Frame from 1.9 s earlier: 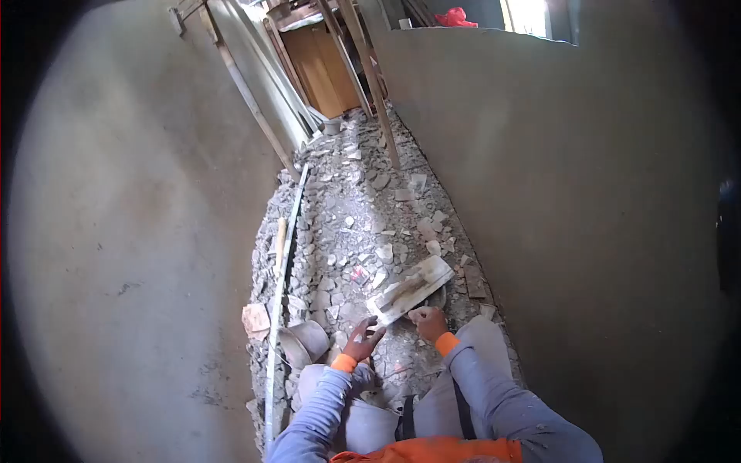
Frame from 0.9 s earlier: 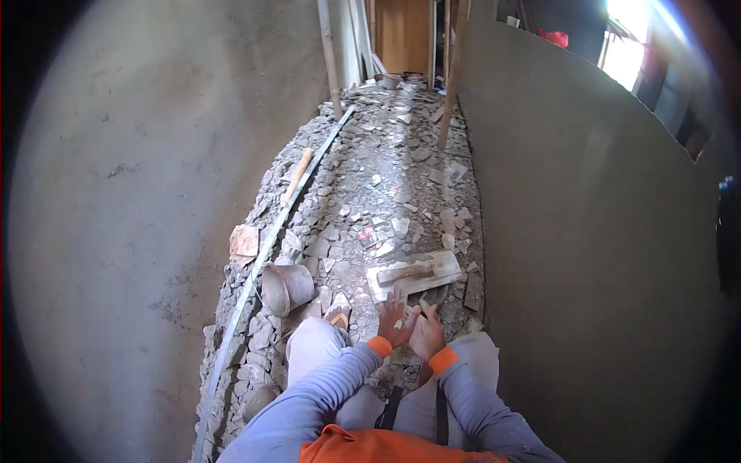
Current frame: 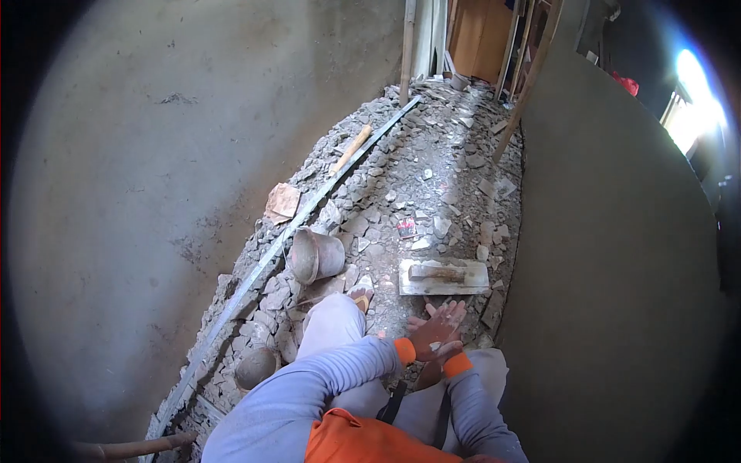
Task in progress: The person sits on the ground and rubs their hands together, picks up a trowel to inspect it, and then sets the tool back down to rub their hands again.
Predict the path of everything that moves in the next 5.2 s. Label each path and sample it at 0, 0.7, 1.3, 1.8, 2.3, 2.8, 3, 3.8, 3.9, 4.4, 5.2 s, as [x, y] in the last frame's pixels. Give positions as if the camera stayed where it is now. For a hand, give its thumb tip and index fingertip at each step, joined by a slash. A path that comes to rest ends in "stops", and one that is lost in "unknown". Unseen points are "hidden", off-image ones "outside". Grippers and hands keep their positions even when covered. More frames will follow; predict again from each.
left hand: [463, 343]/[465, 312] [453, 370]/[451, 342] [457, 356]/[467, 328] [448, 344]/[447, 323] [465, 382]/[469, 350] [474, 345]/[482, 320] [472, 341]/[472, 311] [445, 366]/[461, 337] [440, 364]/[457, 337] [423, 360]/[436, 341] [427, 351]/[437, 338]
right hand: [458, 310]/[429, 305] [474, 316]/[443, 306] [448, 314]/[415, 311] [472, 323]/[443, 307] [484, 327]/[453, 317] [464, 310]/[434, 306] [463, 308]/[434, 305] [460, 311]/[433, 310] [460, 314]/[432, 313] [450, 313]/[423, 315] [447, 313]/[421, 318]

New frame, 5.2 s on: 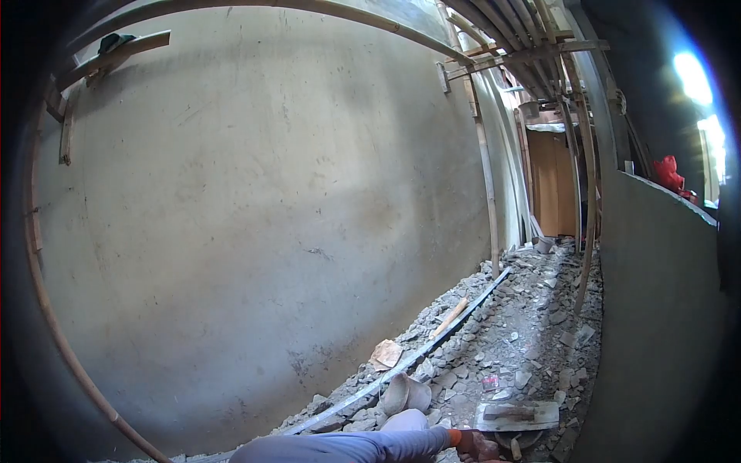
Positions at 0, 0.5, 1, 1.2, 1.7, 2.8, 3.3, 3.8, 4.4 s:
left hand: [480, 457]/[492, 448] [482, 453]/[493, 442] [475, 460]/[483, 447] [470, 460]/[479, 450] [460, 461]/[462, 460] [480, 447]/[486, 438] [478, 445]/[486, 430] [482, 445]/[489, 433] [483, 449]/[493, 432]
right hand: [500, 423]/[479, 430] [505, 427]/[484, 433] [507, 421]/[480, 432] [497, 429]/[474, 438] [491, 435]/[474, 442] [485, 432]/[476, 439] [487, 430]/[478, 436] [489, 429]/[479, 435] [497, 430]/[484, 432]

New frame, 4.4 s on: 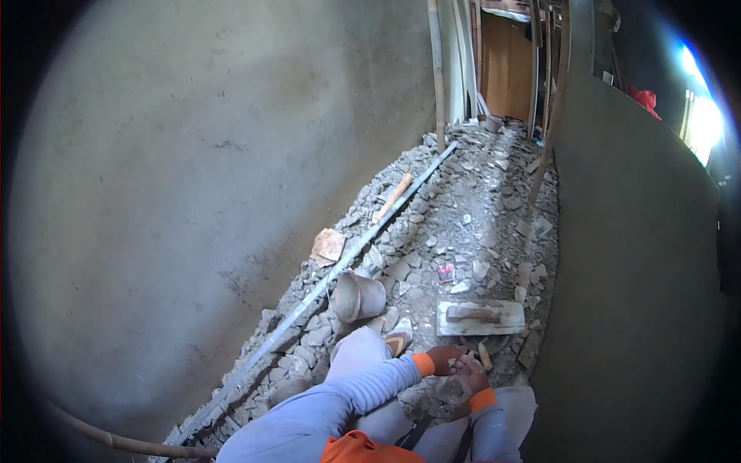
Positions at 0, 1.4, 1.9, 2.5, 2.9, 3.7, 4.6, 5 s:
left hand: [457, 372]/[465, 351] [474, 416]/[495, 381] [487, 369]/[489, 342] [487, 388]/[488, 356] [465, 399]/[484, 369] [460, 380]/[470, 361] [470, 352]/[468, 351] [474, 347]/[461, 347]
right hand: [473, 355]/[457, 356] [496, 353]/[467, 349] [476, 355]/[453, 354] [503, 347]/[479, 342] [511, 346]/[478, 343] [479, 350]/[456, 350] [485, 347]/[459, 350] [484, 349]/[464, 351]

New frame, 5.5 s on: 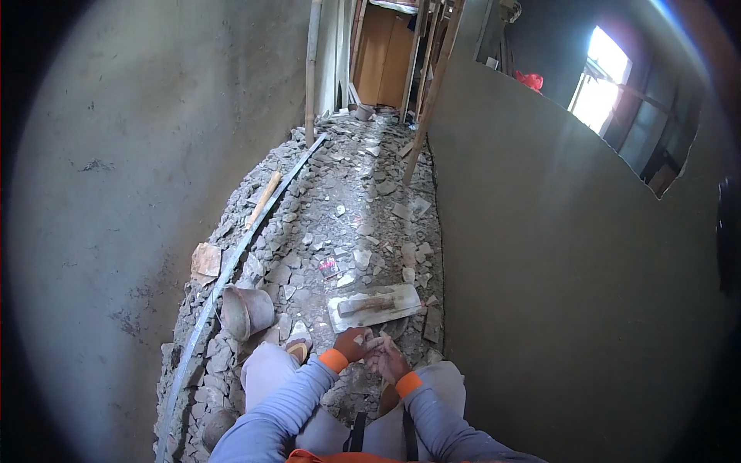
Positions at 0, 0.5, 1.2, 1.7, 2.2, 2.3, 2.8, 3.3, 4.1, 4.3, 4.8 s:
left hand: [380, 343]/[368, 342] [382, 346]/[368, 344] [379, 346]/[371, 346] [379, 350]/[369, 347] [382, 350]/[372, 349] [383, 349]/[373, 350] [380, 340]/[378, 337] stops

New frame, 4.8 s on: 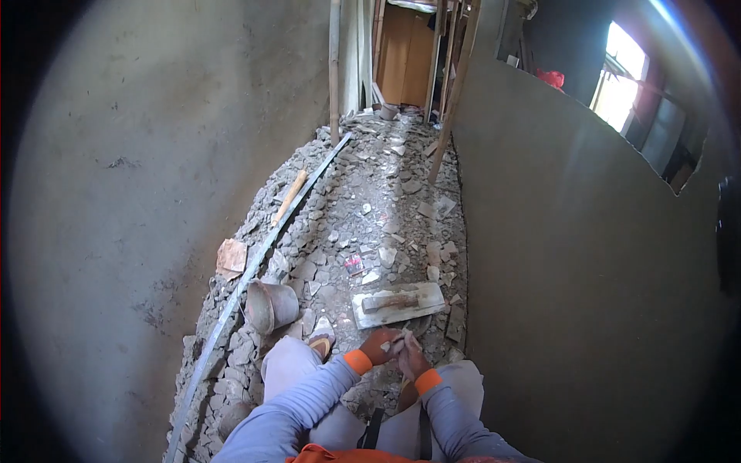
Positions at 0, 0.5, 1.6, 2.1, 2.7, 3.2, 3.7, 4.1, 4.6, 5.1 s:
left hand: [402, 346]/[405, 335] [369, 300]/[371, 295] [410, 337]/[406, 315] [371, 323]/[404, 320] [365, 334]/[411, 339] [354, 327]/[391, 329] [338, 327]/[378, 324] [361, 329]/[393, 323] [379, 332]/[405, 344] [391, 336]/[397, 335]
right hand: [410, 333]/[395, 339] [444, 291]/[454, 273] [496, 265]/[444, 237] [371, 320]/[381, 308] [392, 323]/[399, 313] [367, 341]/[372, 323] [349, 354]/[353, 331] [353, 339]/[357, 319] [386, 346]/[389, 335] [393, 334]/[392, 329]

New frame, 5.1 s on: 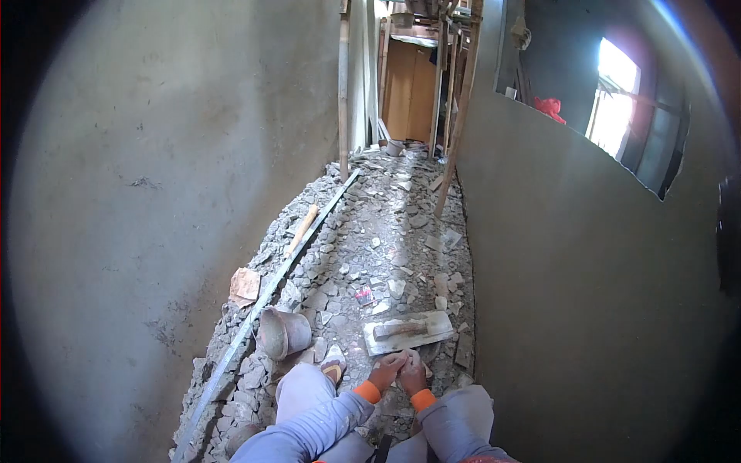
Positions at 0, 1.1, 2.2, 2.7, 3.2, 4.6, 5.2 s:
left hand: [404, 356]/[410, 356] [391, 350]/[400, 358] [420, 360]/[414, 350] [410, 353]/[414, 350] [401, 349]/[409, 349] [413, 360]/[417, 362] [411, 364]/[411, 370]
right hand: [406, 355]/[404, 351] [395, 358]/[390, 356] [405, 353]/[400, 355] [408, 351]/[401, 345] [408, 351]/[405, 339] [433, 339]/[411, 335] [433, 339]/[403, 339]

